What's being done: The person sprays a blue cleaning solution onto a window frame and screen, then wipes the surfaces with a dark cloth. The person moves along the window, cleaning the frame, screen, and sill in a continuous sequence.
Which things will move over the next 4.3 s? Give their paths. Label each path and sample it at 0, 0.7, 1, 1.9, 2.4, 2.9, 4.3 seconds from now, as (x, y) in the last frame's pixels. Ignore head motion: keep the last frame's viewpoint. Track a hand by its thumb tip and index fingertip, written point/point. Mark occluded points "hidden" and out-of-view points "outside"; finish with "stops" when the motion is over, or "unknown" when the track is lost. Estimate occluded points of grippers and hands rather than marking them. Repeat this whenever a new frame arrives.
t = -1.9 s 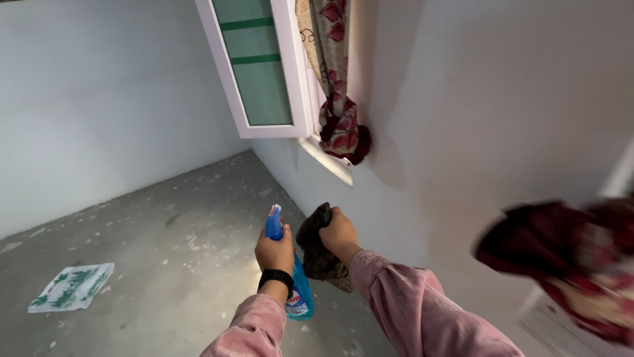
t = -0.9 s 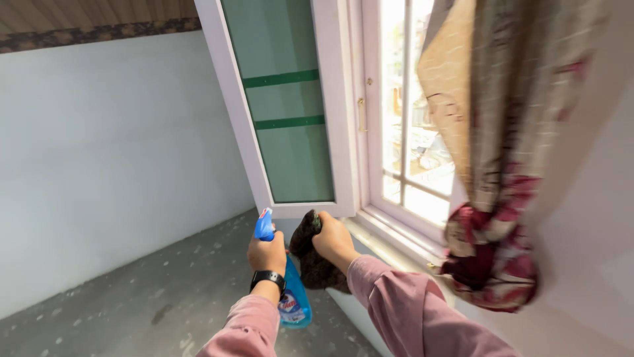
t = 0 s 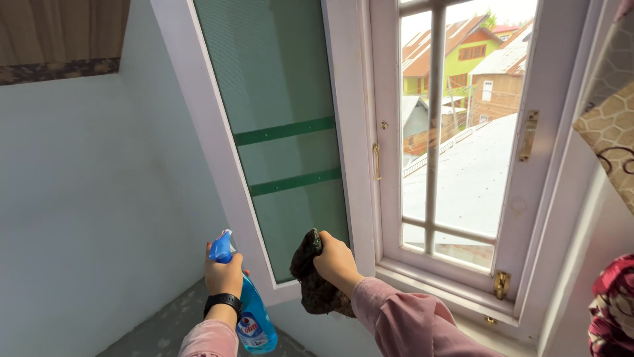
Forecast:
blue spray bottle: (247, 302) (250, 262) (253, 253) (248, 270) (280, 319) outside (478, 249)
dark cleaning cloth: (316, 278) (328, 258) (332, 255) (337, 264) (361, 274) (406, 273) (551, 134)
hinged mesh window screen panel: (282, 139) (281, 138) (282, 137) (282, 141) (300, 153) (364, 160) (438, 117)
left hand: (234, 261)/(207, 245) (246, 226)/(232, 209) (241, 220)/(235, 205) (241, 240)/(232, 219) (268, 277)/(248, 255) (381, 315)/(346, 288) (501, 203)/(503, 186)
right hand: (326, 259)/(320, 252) (337, 241)/(330, 236) (342, 240)/(334, 232) (347, 247)/(343, 243) (373, 257)/(368, 251) (416, 249)/(402, 229) (526, 76)/(566, 35)

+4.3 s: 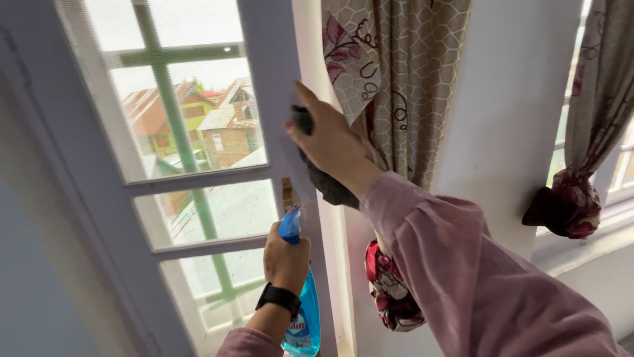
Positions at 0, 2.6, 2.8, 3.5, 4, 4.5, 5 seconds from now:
blue spray bottle: (303, 296) (294, 204) (276, 195) (286, 262) (287, 337) (273, 333) (268, 329)
dark cleaning cloth: (319, 169) (260, 24) (264, 69) (286, 183) (300, 280) (313, 353) outside
hinged mesh window screen panel: (198, 174) (193, 128) (185, 140) (201, 162) (208, 195) (210, 213) (219, 215)
left hand: (302, 241)/(295, 224) (301, 187)/(306, 194) (291, 196)/(295, 187) (292, 235)/(292, 206) (293, 302)/(290, 288) (278, 330)/(279, 315) (274, 326)/(275, 312)
right hand: (285, 122)/(299, 87) outside (229, 19)/(247, 11) (290, 151)/(296, 154) (300, 247)/(314, 249) (312, 319)/(320, 320) (301, 320)/(314, 330)

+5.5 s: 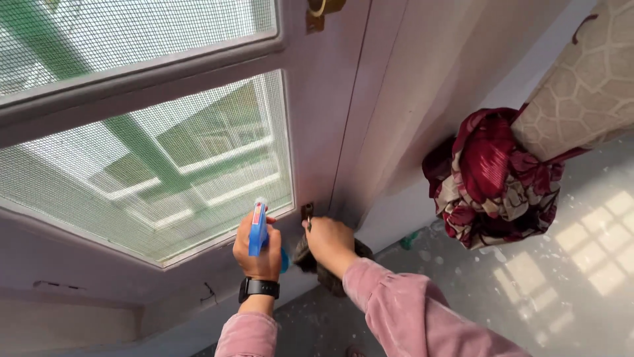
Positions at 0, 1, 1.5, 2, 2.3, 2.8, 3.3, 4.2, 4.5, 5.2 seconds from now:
blue spray bottle: (261, 233) (253, 236) (250, 238) (240, 227) (249, 204) (254, 119) (211, 83) (203, 62) (215, 61) (241, 87)
dark cleaning cloth: (322, 263) (316, 269) (322, 248) (343, 0) (326, 104) (342, 100) outside outside hidden outside
hinged mesh window screen panel: (139, 79) (145, 58) hidden hidden hidden hidden hidden hidden hidden hidden
left hand: (268, 224)/(266, 206) (263, 227)/(250, 215) (269, 234)/(239, 224) (259, 213)/(235, 210) (276, 187)/(228, 167) (296, 87)/(252, 70) (257, 44)/(228, 28) (224, 7)/outside (237, 7)/outside (267, 27)/(250, 3)
right hand: (306, 220)/(316, 233) (308, 225)/(320, 244) (338, 233)/(332, 230) (334, 60)/(371, 4) (273, 148)/(284, 92) (281, 134)/(282, 95) unknown

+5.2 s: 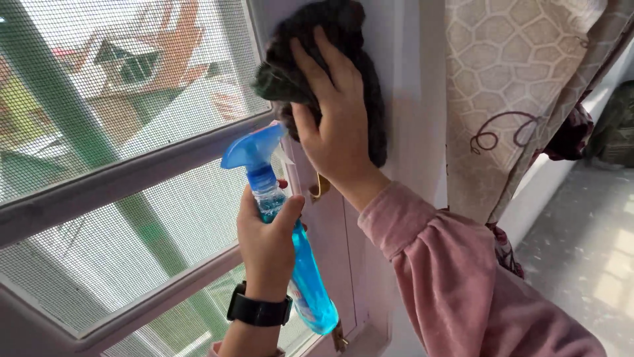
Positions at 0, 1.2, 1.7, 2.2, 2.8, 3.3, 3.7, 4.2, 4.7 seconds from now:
blue spray bottle: (287, 233) (304, 237) (301, 234) (302, 234) (300, 237) (300, 231) (296, 234) (278, 265) (288, 286)
dark cleaning cloth: (325, 77) (353, 215) (350, 199) (358, 262) (352, 210) (360, 284) (351, 204) (350, 257) (355, 259)
left hand: (297, 198)/(285, 189) (311, 205)/(301, 196) (310, 205)/(301, 196) (311, 206)/(302, 199) (312, 204)/(297, 197) (314, 201)/(299, 195) (315, 213)/(298, 202) (299, 246)/(285, 239) (305, 270)/(293, 259)
right hand: (300, 95)/(297, 43) (339, 239)/(343, 202) (331, 218)/(339, 180) (345, 288)/(337, 253) (330, 228)/(335, 200) (348, 301)/(350, 270) (333, 235)/(332, 194) (351, 289)/(346, 250) (345, 278)/(342, 250)

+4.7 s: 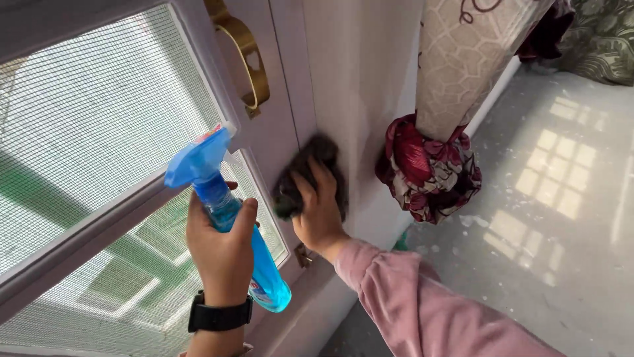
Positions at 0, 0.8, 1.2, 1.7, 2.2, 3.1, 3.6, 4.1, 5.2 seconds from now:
blue spray bottle: (233, 220) (207, 243) (187, 256) (155, 278) (63, 338) outside outside outside outside
dark cleaning cloth: (309, 180) (305, 162) (270, 169) (237, 155) (205, 186) (158, 138) (171, 165) (138, 118) hidden
left hand: (250, 200)/(235, 190) (227, 220)/(207, 219) (212, 230)/(192, 233) (197, 253)/(173, 251) (127, 302)/(102, 308) (17, 280)/outside (17, 304)/outside outside outside
right hand: (300, 201)/(293, 174) (293, 175)/(294, 144) (250, 197)/(223, 173) (209, 186)/(180, 163) (166, 225)/(123, 212) (131, 198)/(47, 131) (136, 202)/(72, 220) (104, 175)/(42, 200) unknown

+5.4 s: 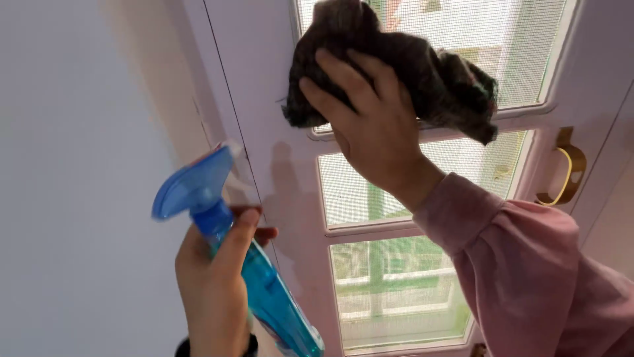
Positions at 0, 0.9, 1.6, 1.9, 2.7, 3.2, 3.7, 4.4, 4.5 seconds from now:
blue spray bottle: (240, 256) (269, 249) (278, 298) (266, 310) (246, 317) (256, 317) (259, 325) (283, 319) (274, 322)
dark cleaning cloth: (384, 74) (395, 81) (334, 129) (297, 79) (329, 266) (326, 118) (339, 322) (365, 286) (338, 229)
left hand: (247, 210)/(242, 206) (265, 200)/(256, 185) (287, 278)/(277, 257) (284, 294)/(266, 272) (267, 306)/(250, 282) (273, 304)/(268, 306) (276, 319)/(271, 290) (295, 312)/(285, 280) (291, 311)/(281, 288)
right hand: (338, 96)/(304, 77) (345, 110)/(312, 93) (296, 152)/(267, 155) (250, 142)/(223, 110) (279, 278)/(260, 244) (280, 154)/(250, 142) (294, 302)/(275, 281) (341, 301)/(307, 291) (302, 259)/(274, 250)

